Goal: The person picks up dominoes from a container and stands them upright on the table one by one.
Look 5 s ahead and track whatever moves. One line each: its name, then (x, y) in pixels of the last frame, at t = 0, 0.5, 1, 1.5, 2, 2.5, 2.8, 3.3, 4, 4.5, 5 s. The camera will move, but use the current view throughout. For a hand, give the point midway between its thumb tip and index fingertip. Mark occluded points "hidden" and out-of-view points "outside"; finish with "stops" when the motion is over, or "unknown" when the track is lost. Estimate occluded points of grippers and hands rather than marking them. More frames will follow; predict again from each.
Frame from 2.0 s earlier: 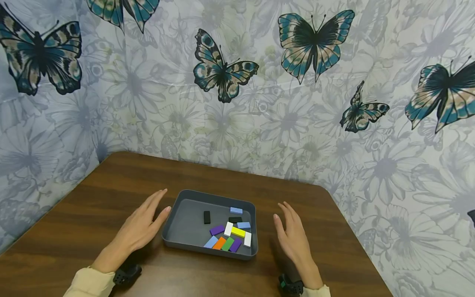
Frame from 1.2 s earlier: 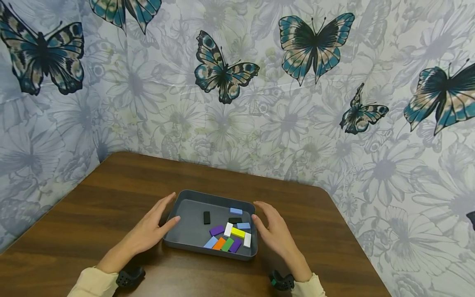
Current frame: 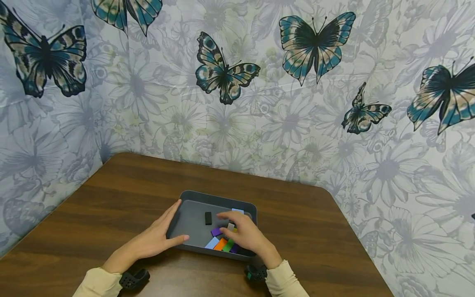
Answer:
purple domino: (217, 232) (217, 232) (217, 229) (218, 227) (218, 227) (219, 226) (220, 226) (222, 224) (223, 224) (224, 222) (226, 220)

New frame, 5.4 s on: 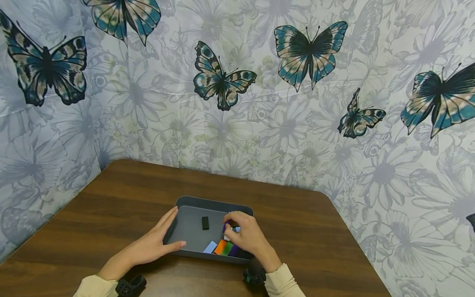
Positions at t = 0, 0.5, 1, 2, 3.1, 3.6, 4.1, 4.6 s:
purple domino: (226, 226) (230, 219) (233, 216) (241, 212) (252, 209) (255, 208) (258, 209) (259, 213)
right hand: (224, 227) (228, 220) (232, 215) (239, 212) (251, 207) (255, 206) (258, 207) (260, 211)

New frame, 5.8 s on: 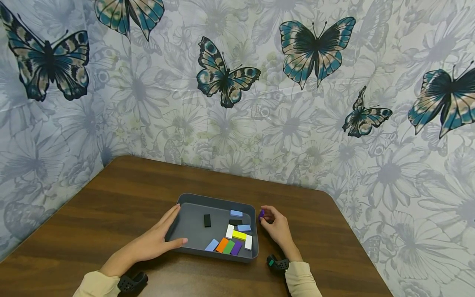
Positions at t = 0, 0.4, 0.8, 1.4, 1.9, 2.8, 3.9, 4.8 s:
right hand: (260, 215) (260, 216) (260, 213) (260, 209) (254, 208) (241, 215) (233, 222) (232, 224)

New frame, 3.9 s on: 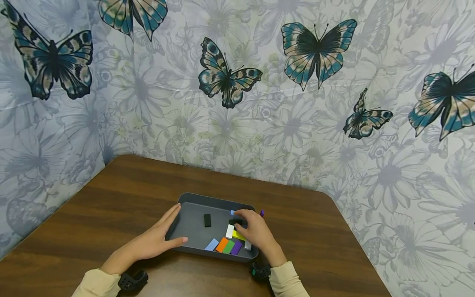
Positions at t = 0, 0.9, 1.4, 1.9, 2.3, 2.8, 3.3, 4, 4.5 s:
black domino: (235, 222) (235, 222) (236, 222) (237, 219) (239, 218) (241, 217) (243, 214) (247, 209) (252, 207)
right hand: (233, 222) (232, 224) (232, 224) (233, 221) (234, 219) (236, 219) (239, 217) (244, 213) (247, 209)

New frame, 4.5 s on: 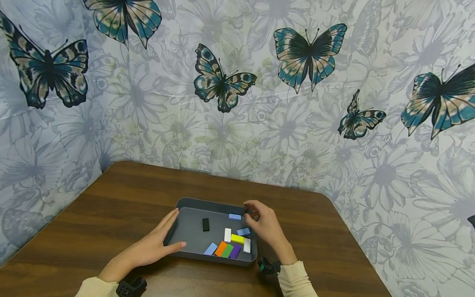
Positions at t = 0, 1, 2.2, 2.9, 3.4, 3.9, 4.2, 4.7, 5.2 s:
black domino: (249, 210) (258, 204) (267, 206) (267, 211) (266, 214) (265, 217) stops
right hand: (244, 212) (257, 205) (266, 208) (267, 213) (265, 216) (264, 219) (263, 220) stops

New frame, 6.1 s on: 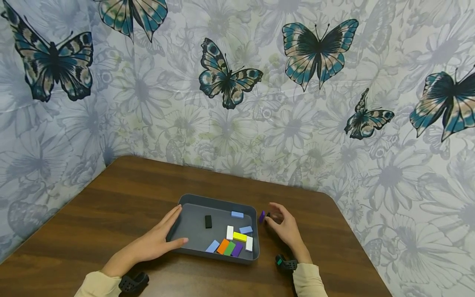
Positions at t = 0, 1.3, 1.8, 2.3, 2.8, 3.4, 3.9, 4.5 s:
right hand: (268, 213) (255, 209) (248, 216) (243, 222) (239, 227) (235, 232) (235, 235) (234, 237)

